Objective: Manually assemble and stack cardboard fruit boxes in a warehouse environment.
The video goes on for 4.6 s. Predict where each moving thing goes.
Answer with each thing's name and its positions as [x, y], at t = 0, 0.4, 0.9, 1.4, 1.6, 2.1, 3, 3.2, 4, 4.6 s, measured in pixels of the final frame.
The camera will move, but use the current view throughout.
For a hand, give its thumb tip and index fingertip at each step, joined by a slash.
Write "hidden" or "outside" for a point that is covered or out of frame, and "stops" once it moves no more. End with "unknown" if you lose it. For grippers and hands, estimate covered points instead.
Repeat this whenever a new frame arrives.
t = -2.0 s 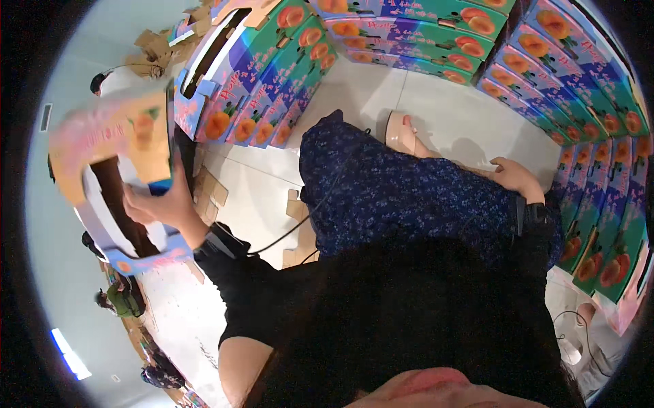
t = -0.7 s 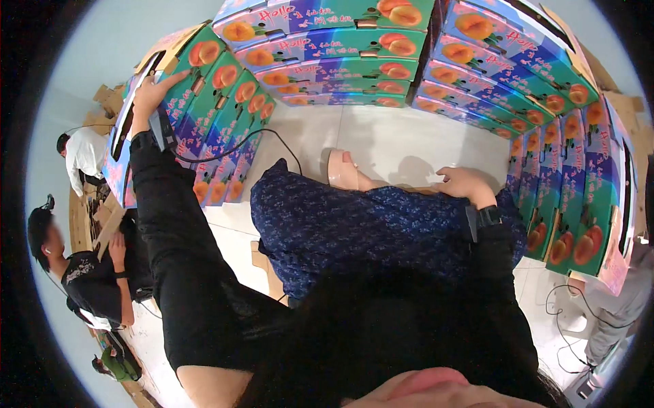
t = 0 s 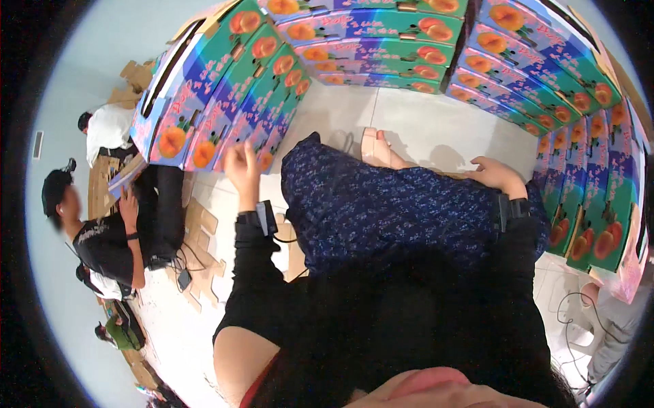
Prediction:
stack of peach-print fruit boxes: [250, 107] [250, 107] [250, 107] [250, 107] [250, 107] [243, 118] [244, 119] [244, 119] [244, 119] [245, 125]
left hand: [251, 144]/[247, 147] [275, 171]/[246, 183] [269, 158]/[239, 179] [272, 157]/[245, 177] [273, 159]/[247, 178] [274, 156]/[248, 178] [270, 154]/[271, 156] [275, 152]/[274, 152] [277, 174]/[283, 172] [240, 173]/[241, 167]
right hand: [465, 174]/[473, 162] [471, 176]/[479, 165] [472, 175]/[481, 165] [474, 183]/[482, 174] [472, 180]/[479, 174] [475, 181]/[483, 175] [473, 180]/[481, 172] [472, 180]/[481, 174] [470, 175]/[476, 167] [469, 173]/[477, 170]

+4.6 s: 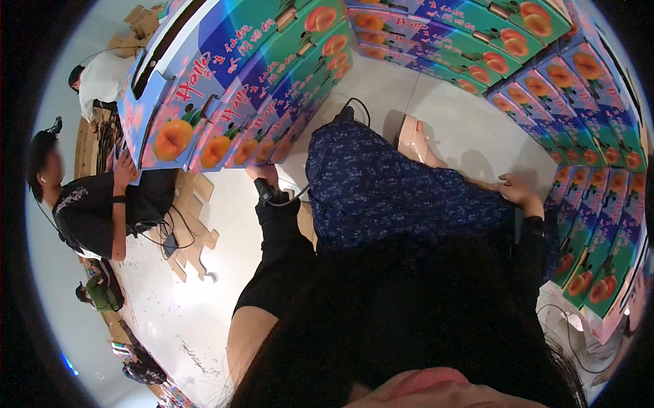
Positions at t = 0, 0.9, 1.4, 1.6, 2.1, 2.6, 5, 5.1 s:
peach-print cardboard fruit box: [196, 59] [214, 64] [210, 59] [215, 56] [221, 38] stops
stack of peach-print fruit boxes: [268, 102] [279, 106] [274, 102] [279, 102] [281, 89] stops
stack of peach-print fruit boxes: [439, 39] [439, 39] [439, 39] [439, 39] [439, 39] [439, 39] [449, 34] [451, 32]
left hand: [251, 149]/[252, 141] [251, 160]/[254, 150] [249, 162]/[252, 152] [256, 159]/[258, 150] [261, 162]/[263, 152] [285, 148]/[289, 137] [440, 139]/[431, 140] [440, 138]/[431, 139]
right hand: [495, 184]/[500, 179] [351, 54]/[353, 51] [346, 59]/[347, 50] [355, 57]/[357, 46] [374, 81]/[368, 90] [502, 181]/[508, 170] [451, 108]/[452, 107] [452, 108]/[452, 108]

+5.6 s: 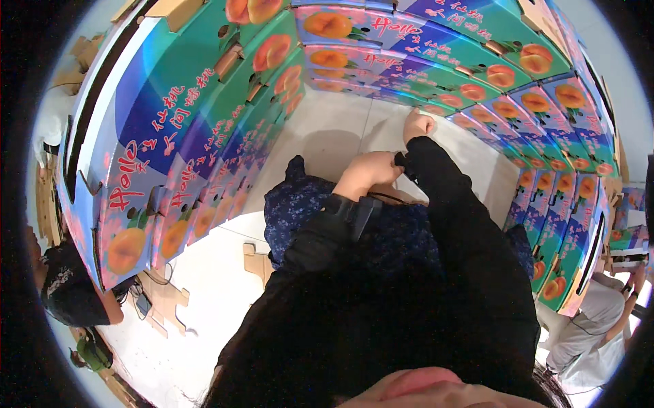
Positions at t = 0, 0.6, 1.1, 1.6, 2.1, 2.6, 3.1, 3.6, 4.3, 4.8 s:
stack of peach-print fruit boxes: [419, 56] [409, 57] [409, 57] [409, 57] [409, 57] [409, 61] [404, 59] [406, 58] [406, 64] [406, 64]
left hand: [402, 170]/[390, 169] [395, 166]/[384, 162] [388, 135]/[380, 132] [360, 93]/[320, 66] [376, 94]/[331, 64] [377, 92]/[330, 62] [370, 86]/[324, 59] [372, 88]/[323, 59] [340, 90]/[298, 80] [330, 79]/[289, 67]
right hand: [418, 131]/[418, 112] [460, 211]/[463, 195] [450, 212]/[454, 193] [453, 221]/[456, 203] [447, 221]/[449, 203] [446, 221]/[448, 207] [447, 224]/[447, 207] [444, 220]/[446, 205] [441, 222]/[443, 209] [437, 221]/[437, 206]

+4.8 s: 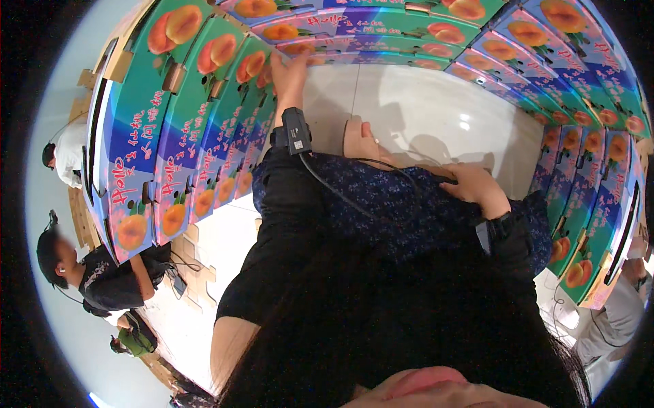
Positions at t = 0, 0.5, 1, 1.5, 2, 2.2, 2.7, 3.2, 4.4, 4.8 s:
peach-print cardboard fruit box: hidden hidden [214, 254] [214, 254] [214, 254] [214, 254] [214, 256] [212, 253] [109, 309] [176, 209]
left hand: [308, 53]/[271, 50] [319, 53]/[270, 46] [321, 52]/[272, 46] [338, 48]/[297, 44] [360, 137]/[361, 118] [230, 188]/[234, 199] [243, 215]/[215, 231] [238, 221]/[217, 240] [160, 298]/[121, 349] [287, 276]/[305, 288]
right hand: [443, 186]/[445, 169] [444, 187]/[445, 171] [441, 187]/[444, 173] [440, 186]/[444, 173] [440, 181]/[445, 167] [438, 181]/[443, 167] [439, 182]/[445, 168] [438, 180]/[444, 167] [432, 178]/[432, 162] [434, 193]/[429, 154]

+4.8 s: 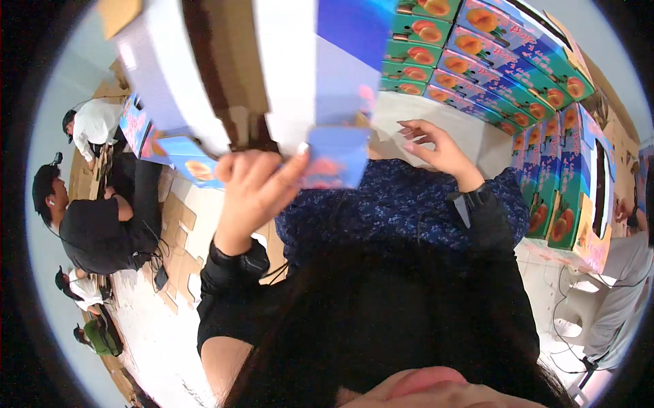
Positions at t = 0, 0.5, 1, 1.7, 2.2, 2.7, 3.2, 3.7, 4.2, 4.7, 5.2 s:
peach-print cardboard fruit box: [250, 76] [347, 83] [400, 114] [434, 129] [476, 160] [523, 220] [583, 163] [621, 201] [609, 183] [605, 175] [606, 174]
left hand: [290, 180]/[309, 153] [352, 200]/[371, 171] [378, 221]/[396, 206] [384, 227]/[408, 221] [393, 243]/[422, 218] [365, 136]/[371, 124] [343, 134]/[339, 126] [335, 136]/[334, 129] [348, 147]/[348, 145] stops
right hand: [408, 148]/[403, 125] [426, 162]/[433, 107] [531, 103]/[492, 79] [558, 96]/[523, 60] [603, 195]/[597, 176] [575, 312]/[573, 305] [583, 294]/[584, 266] [609, 288]/[605, 266] [618, 258]/[616, 239] [616, 253]/[610, 241] [609, 252]/[605, 244]

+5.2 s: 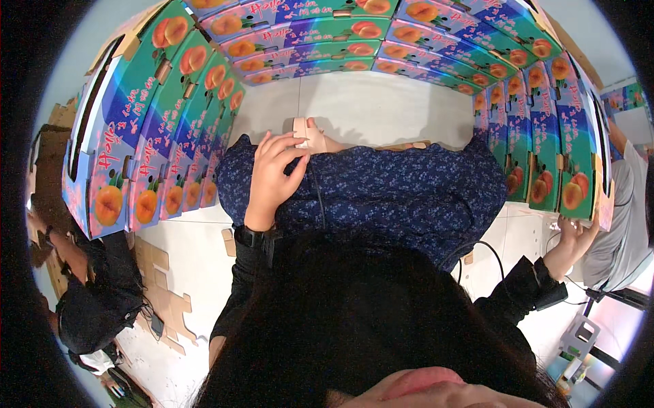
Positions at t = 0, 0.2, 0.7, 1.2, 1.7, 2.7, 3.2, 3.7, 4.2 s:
peach-print cardboard fruit box: [580, 133] [581, 134] [579, 132] [557, 138] stops
left hand: [306, 156]/[305, 152] [308, 157]/[306, 153] [310, 159]/[307, 156] [308, 158]/[307, 153] [306, 156]/[304, 151] [304, 150]/[302, 145] [304, 151]/[302, 139] [175, 151]/[135, 165] unknown
right hand: [592, 207]/[586, 198] [589, 207]/[587, 203] [594, 212]/[583, 208] [608, 207]/[616, 220] [491, 97]/[526, 76] [445, 84]/[452, 69] [421, 83]/[423, 71] [404, 95]/[399, 83] [395, 107]/[390, 94]

